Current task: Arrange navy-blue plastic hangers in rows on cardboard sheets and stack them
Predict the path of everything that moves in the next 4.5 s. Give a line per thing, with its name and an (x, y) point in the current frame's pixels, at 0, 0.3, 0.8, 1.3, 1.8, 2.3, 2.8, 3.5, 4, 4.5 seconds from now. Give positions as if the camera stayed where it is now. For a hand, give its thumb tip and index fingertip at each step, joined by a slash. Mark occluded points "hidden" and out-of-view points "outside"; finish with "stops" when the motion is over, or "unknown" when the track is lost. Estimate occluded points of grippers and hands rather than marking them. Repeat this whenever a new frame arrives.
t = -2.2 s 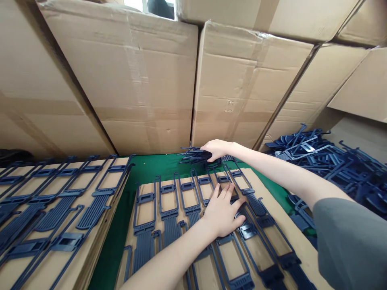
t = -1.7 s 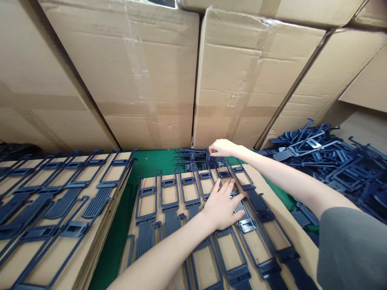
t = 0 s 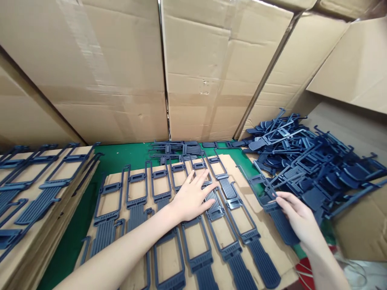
navy-blue plastic hanger: (270, 204) (264, 204) (261, 206) (272, 222) (269, 224) stops
right hand: (275, 196)/(273, 194) (267, 201)/(266, 193) (263, 203)/(264, 191) (275, 218)/(270, 210) (234, 169)/(234, 171) (223, 158)/(223, 157) (216, 162)/(214, 157) (213, 170)/(209, 168) (213, 174)/(209, 171) (233, 185)/(226, 180)

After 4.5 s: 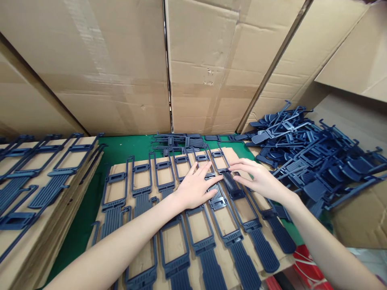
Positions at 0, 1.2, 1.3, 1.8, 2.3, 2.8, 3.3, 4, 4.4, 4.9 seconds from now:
navy-blue plastic hanger: (269, 214) (244, 179) (239, 173) (235, 166) (235, 167) stops
right hand: (235, 176)/(228, 171) (242, 166)/(232, 157) (239, 161)/(229, 152) (233, 154)/(224, 148) stops

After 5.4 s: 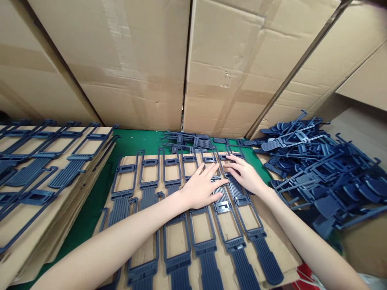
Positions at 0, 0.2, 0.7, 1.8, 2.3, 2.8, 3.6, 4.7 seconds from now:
navy-blue plastic hanger: hidden hidden hidden (277, 143) (281, 140) (365, 121) (316, 208) (318, 210)
right hand: (229, 169)/(223, 167) (229, 169)/(223, 168) (235, 166)/(232, 160) (267, 155)/(268, 141) (285, 139)/(279, 133) (358, 125)/outside (331, 216)/(349, 215) (336, 217)/(353, 214)

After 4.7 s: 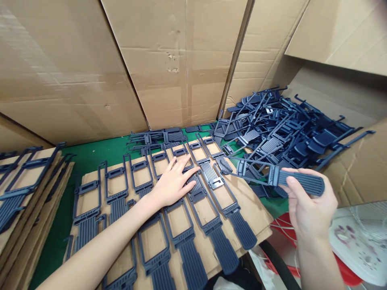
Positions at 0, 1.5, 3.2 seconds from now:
navy-blue plastic hanger: (275, 176) (278, 181) (247, 199)
right hand: (288, 178)/(301, 171) (291, 194)/(291, 186) (268, 232)/(249, 216)

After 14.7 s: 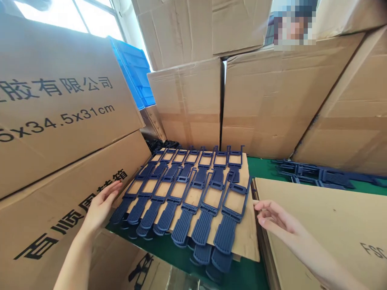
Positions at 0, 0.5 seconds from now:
right hand: (258, 215)/(257, 214) (312, 187)/(308, 190)

